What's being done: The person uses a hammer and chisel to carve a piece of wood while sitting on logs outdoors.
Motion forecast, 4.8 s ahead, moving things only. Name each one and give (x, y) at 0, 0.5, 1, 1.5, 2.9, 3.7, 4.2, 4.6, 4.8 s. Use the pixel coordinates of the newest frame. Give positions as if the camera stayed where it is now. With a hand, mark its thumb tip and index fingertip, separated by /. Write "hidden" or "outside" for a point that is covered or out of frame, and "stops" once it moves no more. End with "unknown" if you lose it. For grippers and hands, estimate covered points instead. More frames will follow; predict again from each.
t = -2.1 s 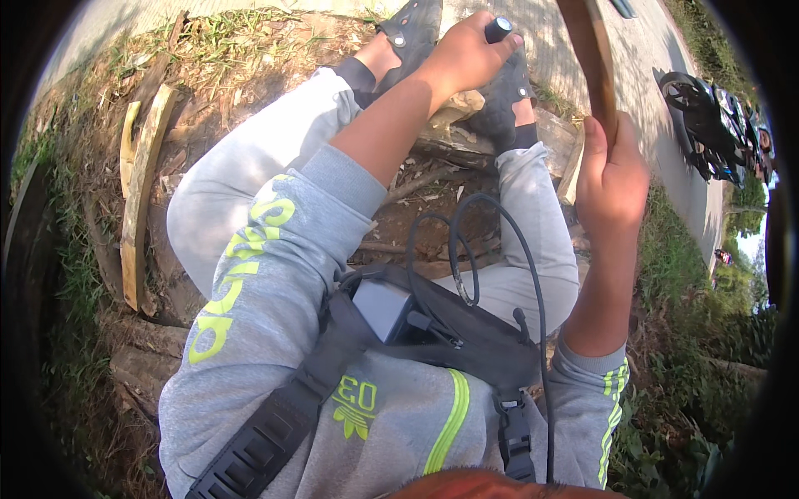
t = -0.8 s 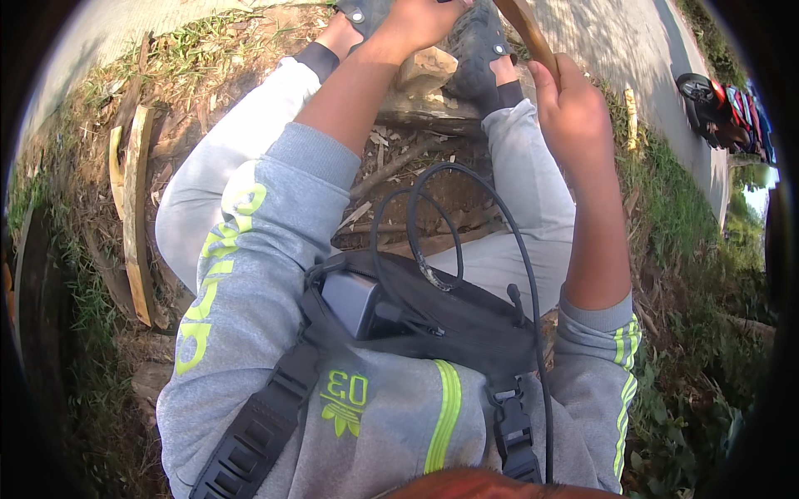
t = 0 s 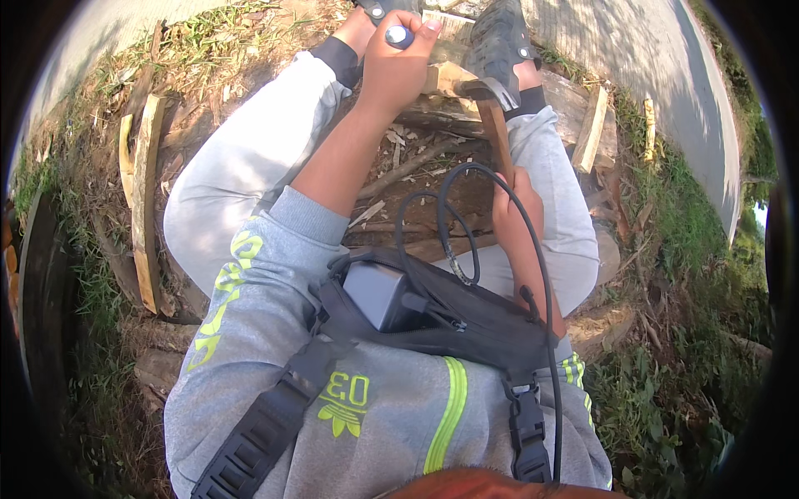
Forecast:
claw hammer with wooden handle: (498, 140) (478, 192) (456, 166) (493, 159) (475, 160) (481, 159) (481, 154) (458, 162) (453, 160)
chisel with blue handle: (399, 37) (387, 53) (353, 54) (380, 111) (431, 55) (420, 70) (417, 69) (408, 69) (401, 78)
small pale wood block: (449, 82) (449, 82) (449, 82) (449, 82) (487, 80) (475, 98) (469, 110) (435, 116) (435, 116)
left hand: (434, 26)/(422, 35) (425, 34)/(415, 45) (369, 19)/(366, 33) (405, 119)/(382, 97) (466, 69)/(440, 48) (455, 98)/(421, 69) (455, 91)/(413, 71) (433, 80)/(404, 67) (420, 89)/(387, 73)
right hand: (499, 175)/(504, 179) (481, 218)/(494, 221) (468, 199)/(478, 203) (492, 188)/(483, 202) (476, 184)/(466, 194) (481, 179)/(471, 192) (475, 174)/(465, 185) (459, 180)/(453, 195) (456, 183)/(450, 198)

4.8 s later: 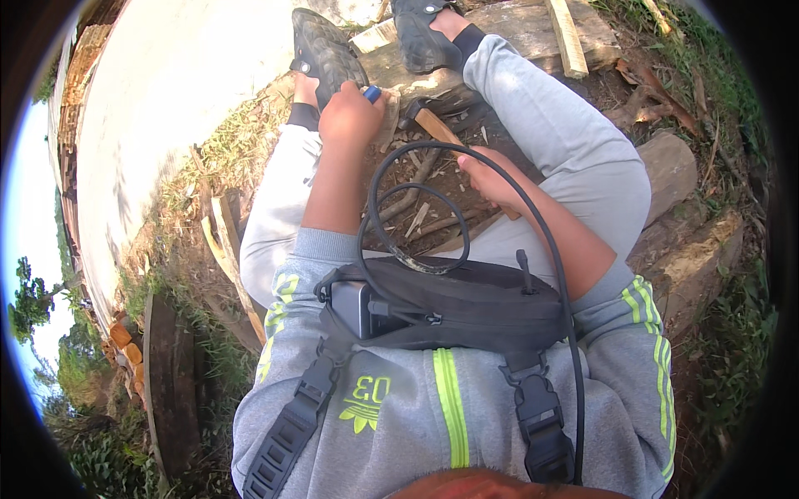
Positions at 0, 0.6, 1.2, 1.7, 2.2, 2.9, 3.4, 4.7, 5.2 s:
claw hammer with wooden handle: (449, 138) (462, 129) (470, 131) (467, 133) (465, 129) (470, 126) (471, 126) (464, 133) (462, 138)
chisel with blue handle: (367, 97) (367, 109) (367, 103) (361, 115) (374, 123) (375, 123) (368, 116) (361, 35) (310, 51)
small pale wood block: (388, 115) (392, 111) (394, 106) stops
left hand: (386, 96)/(356, 99) (386, 103)/(366, 118) (386, 98)/(364, 116) (380, 107)/(368, 118) (398, 126)/(382, 124) (401, 126)/(385, 126) (386, 116)/(377, 121) (369, 1)/(367, 28) (339, 25)/(335, 46)
right hand: (460, 157)/(468, 174) (471, 152)/(477, 167) (482, 157)/(491, 167) (480, 159)/(490, 166) (480, 157)/(488, 164) (483, 153)/(489, 158) (481, 150)/(489, 156) (481, 159)/(487, 166) (470, 159)/(475, 167)

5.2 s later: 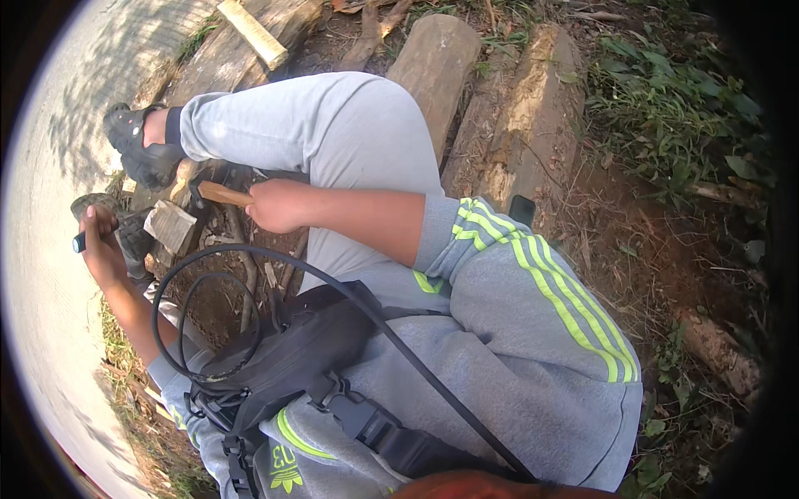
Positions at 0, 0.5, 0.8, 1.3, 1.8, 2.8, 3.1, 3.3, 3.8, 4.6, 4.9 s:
claw hammer with wooden handle: (235, 197) (217, 181) (217, 196) (191, 209) (185, 218) (187, 222) stops
chisel with blue handle: (90, 238) (207, 214) (204, 215) (166, 221) (162, 230) (164, 234) stops
left hand: (91, 200)/(101, 218) (242, 195)/(250, 207) (238, 189)/(247, 198) (198, 196)/(210, 198) (185, 211)/(198, 209) (181, 218)/(194, 212) (181, 218)/(194, 212) (185, 222)/(192, 215) (189, 214)/(193, 205) (197, 216)/(193, 205) (197, 216)/(190, 203)
right hand: (251, 209)/(264, 208) (257, 234)/(251, 193) (355, 220)/(352, 171) (527, 211)/(529, 206) (522, 210)/(526, 204) (524, 213)/(526, 204) (522, 221)/(528, 206) (516, 216)/(529, 205) (505, 228)/(513, 189) (515, 239)/(530, 203) (508, 235)/(528, 198)

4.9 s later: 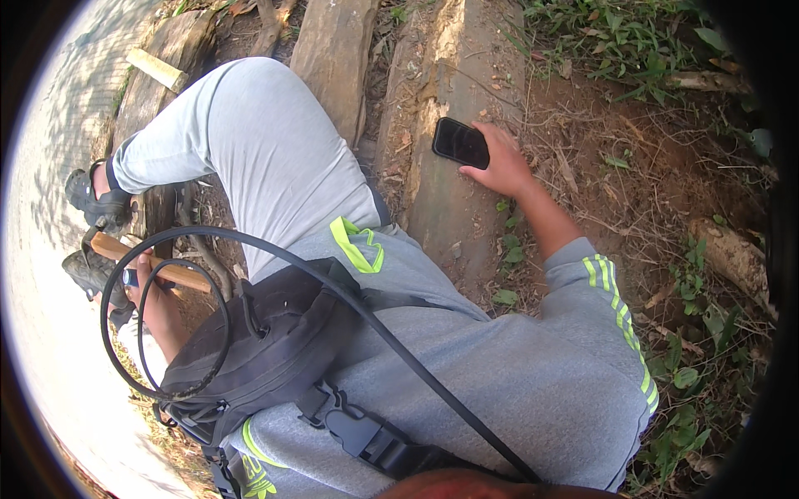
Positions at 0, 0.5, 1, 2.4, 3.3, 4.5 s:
claw hammer with wooden handle: (147, 262) (145, 266) (141, 265) (158, 191) (184, 223) (172, 219)
chisel with blue handle: (131, 277) (131, 280) (127, 280) (136, 293) (159, 266) (156, 281)
small pale wood block: hidden hidden (128, 251) (128, 251) (145, 249) (141, 260)
left hand: (149, 253)/(143, 244) (151, 256)/(141, 248) (153, 261)/(139, 253) (140, 266)/(147, 278) (160, 257)/(144, 270) (157, 267)/(135, 279)
right hand: (465, 169)/(474, 123) (456, 164)/(460, 119) (458, 138)/(469, 95) (165, 219)/(160, 213) (190, 237)/(190, 232) (182, 235)/(175, 230)

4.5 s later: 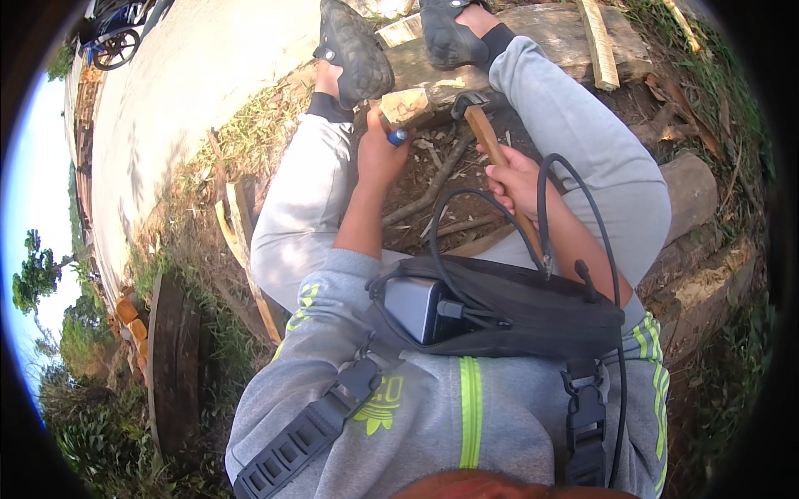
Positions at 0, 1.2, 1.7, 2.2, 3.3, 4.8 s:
chisel with blue handle: (396, 137) (388, 127) (387, 127) (380, 127) (288, 63) (317, 35)
left hand: (411, 132)/(381, 108) (408, 123)/(374, 104) (408, 126)/(373, 102) (408, 132)/(373, 104) (308, 19)/(304, 69) outside/(343, 27)

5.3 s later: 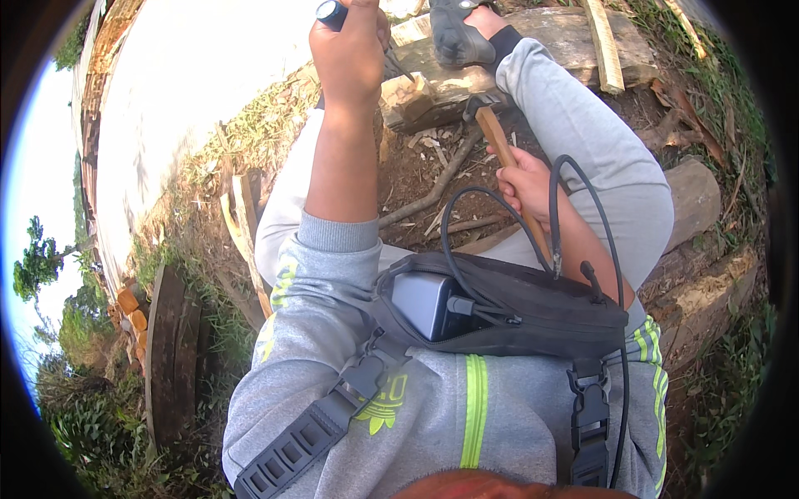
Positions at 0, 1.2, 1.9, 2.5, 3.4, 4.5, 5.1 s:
claw hammer with wooden handle: (503, 150) (495, 168) (498, 164) (494, 164) (504, 159) (507, 159) (522, 155)
chisel with blue handle: (346, 22) (335, 41) (340, 43) (298, 83) (373, 96) hidden hidden
small pale wood block: (406, 97) (406, 97) (406, 97) (406, 97) (405, 86) (386, 98) (386, 98)
left hand: outside/(376, 17) (351, 4)/(363, 34) (362, 6)/(372, 29) (324, 65)/(318, 67) (403, 92)/(381, 82) outside outside
right hand: (500, 171)/(489, 153) (497, 185)/(495, 189) (499, 183)/(499, 186) (497, 188)/(489, 163) (500, 178)/(493, 156) (503, 176)/(495, 154) (514, 174)/(507, 160)

